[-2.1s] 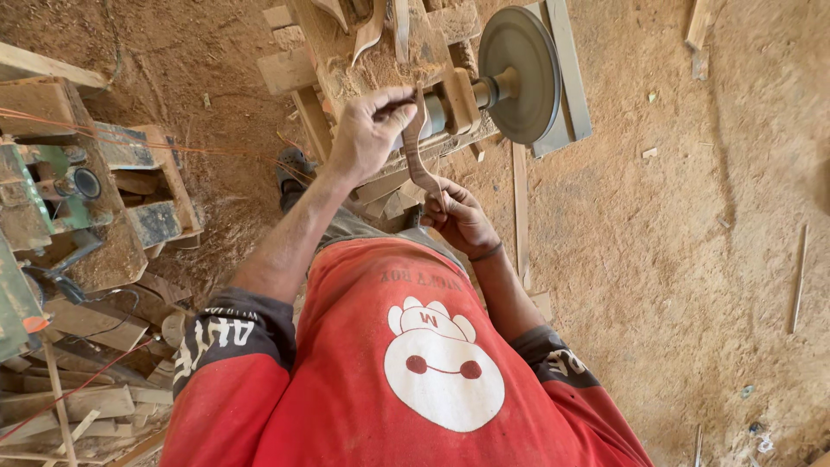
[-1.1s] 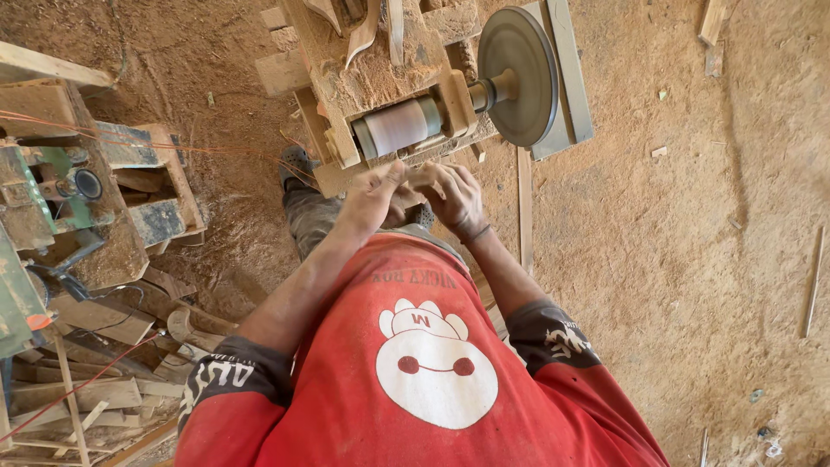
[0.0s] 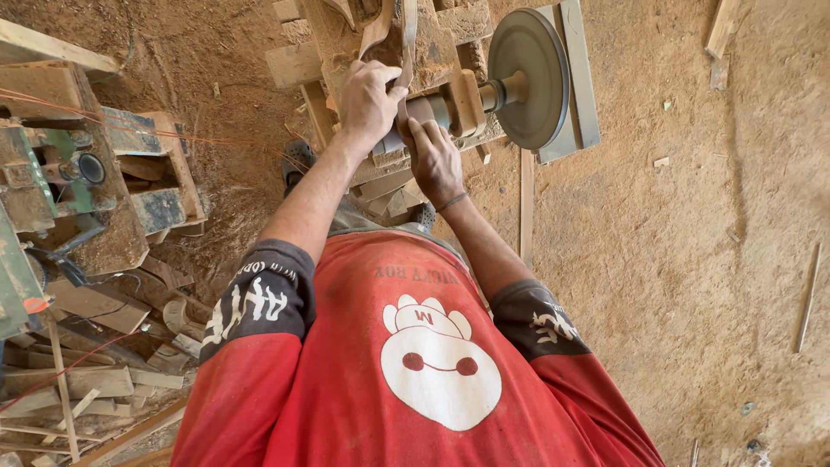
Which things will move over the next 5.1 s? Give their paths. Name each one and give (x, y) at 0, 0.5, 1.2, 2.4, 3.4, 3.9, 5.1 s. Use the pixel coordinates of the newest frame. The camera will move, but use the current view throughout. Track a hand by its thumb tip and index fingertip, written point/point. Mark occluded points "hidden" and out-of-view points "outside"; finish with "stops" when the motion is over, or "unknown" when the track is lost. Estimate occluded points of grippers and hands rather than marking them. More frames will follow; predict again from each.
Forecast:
curved wooden piece: (403, 106) (401, 123) (412, 158) (436, 144) (461, 20) (444, 55) (444, 55)
curved wooden piece: (379, 25) (379, 25) (379, 25) (379, 25) (379, 25) (379, 25) (459, 183)
left hand: (410, 85)/(403, 66) (407, 115)/(397, 94) (422, 159)/(411, 140) (436, 171)/(442, 158) (405, 172)/(409, 163) (312, 183)/(313, 172) (426, 162)/(426, 150)
right hand: (403, 131)/(408, 113) (402, 159)/(407, 141) (416, 194)/(420, 178) (454, 194)/(439, 186) (461, 51)/(463, 59) (461, 65)/(466, 50) (441, 190)/(440, 176)

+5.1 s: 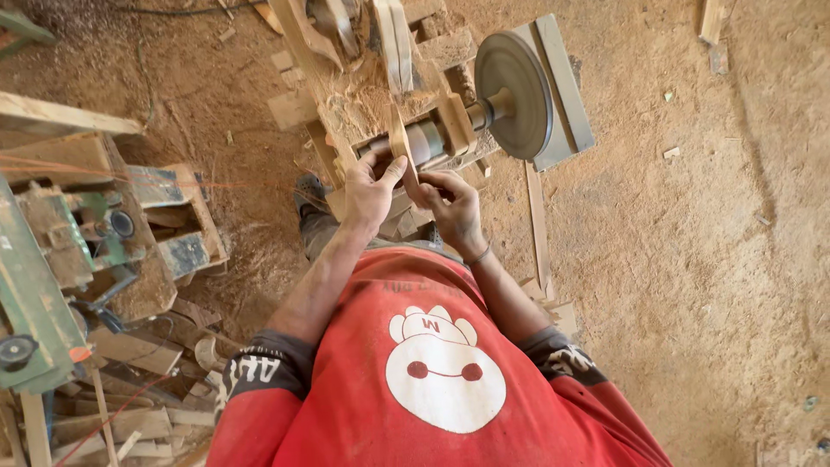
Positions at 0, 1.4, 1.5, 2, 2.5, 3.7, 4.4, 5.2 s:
curved wooden piece: (402, 153) (373, 103) (376, 103) (379, 119) (383, 132) (392, 153) (395, 172) (414, 177)
left hand: (403, 159)/(403, 147) (389, 77)/(380, 85) (390, 72)/(380, 80) (395, 87)/(385, 95) (398, 103)/(388, 107) (403, 136)/(393, 138) (405, 154)/(395, 159) (426, 198)/(417, 182)
right hand: (421, 184)/(418, 170) (398, 140)/(397, 118) (399, 139)/(398, 115) (404, 147)/(401, 127) (404, 160)/(406, 143) (409, 181)/(409, 166) (415, 205)/(414, 189) (428, 218)/(433, 199)

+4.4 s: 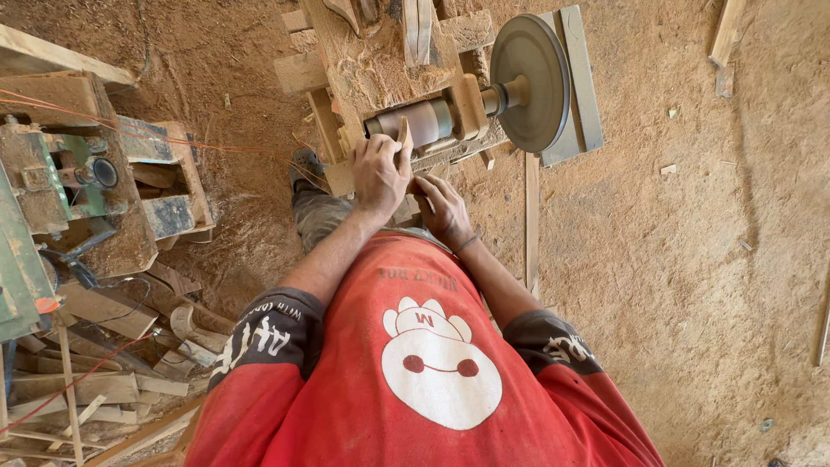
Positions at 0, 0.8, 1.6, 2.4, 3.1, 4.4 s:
curved wooden piece: (406, 156) (422, 163) (432, 166) (410, 96) (408, 109) (410, 159)
left hand: (412, 139)/(401, 144) (429, 187)/(420, 171) (422, 152)/(430, 160) (410, 80)/(400, 62) (408, 101)/(397, 85) (410, 159)/(399, 150)
right hand: (416, 194)/(417, 177) (428, 209)/(436, 190) (445, 185)/(447, 166) (424, 130)/(430, 120) (420, 146)/(425, 134) (429, 198)/(430, 187)

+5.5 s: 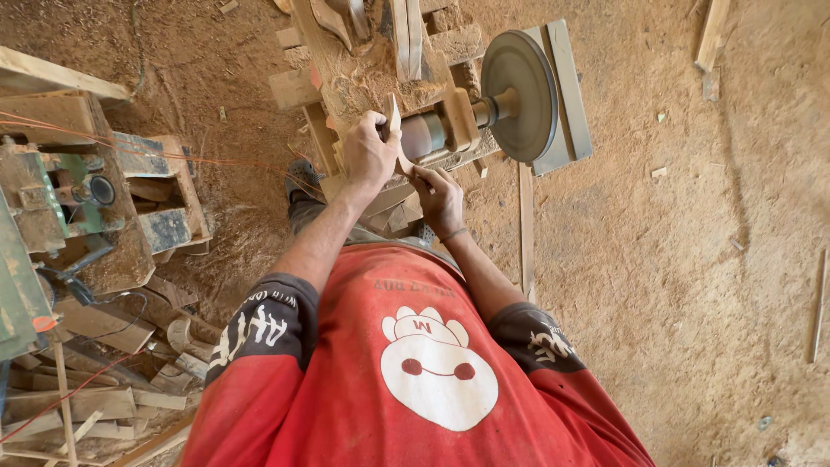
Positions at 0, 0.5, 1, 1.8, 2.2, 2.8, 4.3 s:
curved wooden piece: (397, 140) (396, 108) (399, 88) (472, 137) (459, 151) (444, 159) (398, 124)
left hand: (400, 125)/(386, 121) (398, 94)/(384, 89) (402, 66)/(388, 61) (463, 186)/(466, 166) (448, 167)/(450, 152) (445, 179)/(439, 162) (402, 106)/(396, 93)
right hand: (412, 175)/(414, 165) (412, 148)/(415, 136) (413, 136)/(418, 115) (481, 208)/(468, 204) (462, 221)/(453, 217) (446, 219)/(437, 216) (407, 157)/(410, 144)

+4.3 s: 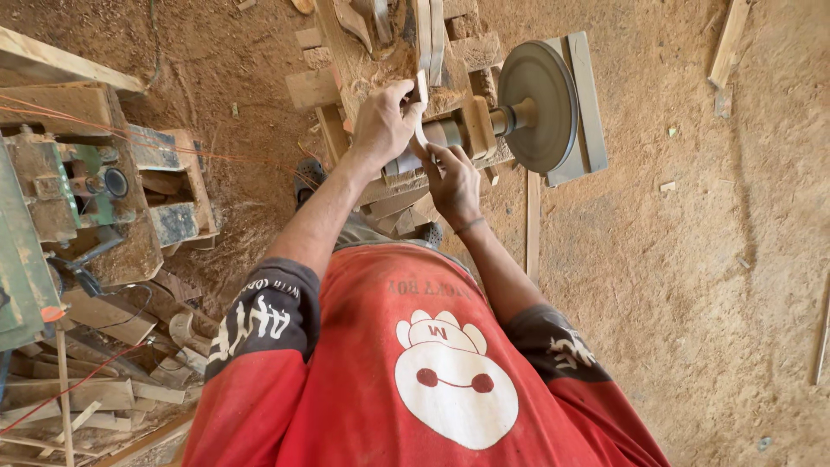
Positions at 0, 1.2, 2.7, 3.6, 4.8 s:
curved wooden piece: (419, 123) (419, 151) (411, 187) (430, 163) (416, 144)
left hand: (423, 104)/(418, 91) (420, 132)/(410, 118) (416, 170)/(389, 139) (421, 194)/(414, 167) (412, 138)/(401, 119)
right hand: (426, 157)/(430, 144) (424, 184)/(429, 173) (422, 217)/(426, 207) (423, 208)/(422, 193) (437, 186)/(439, 167)

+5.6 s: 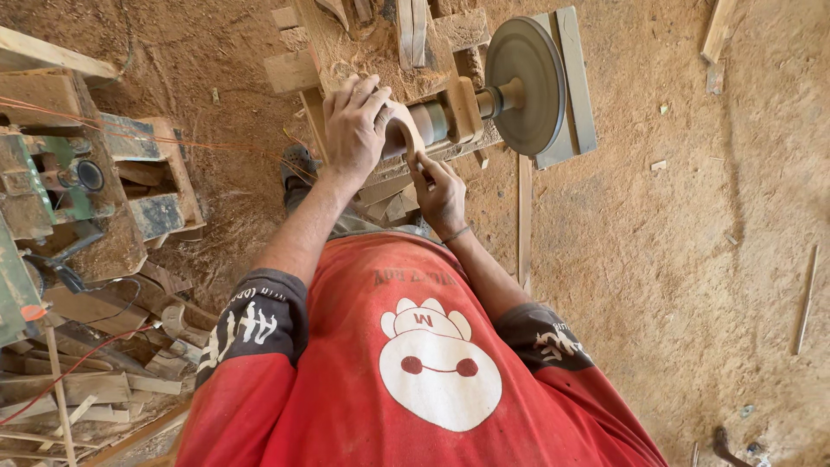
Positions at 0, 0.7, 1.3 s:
curved wooden piece: (403, 117) (417, 151) (421, 171)
left hand: (394, 107)/(386, 89) (416, 143)/(410, 125) (422, 162)/(420, 145)
right hand: (415, 170)/(419, 151) (422, 201)/(429, 186) (429, 214)/(436, 201)

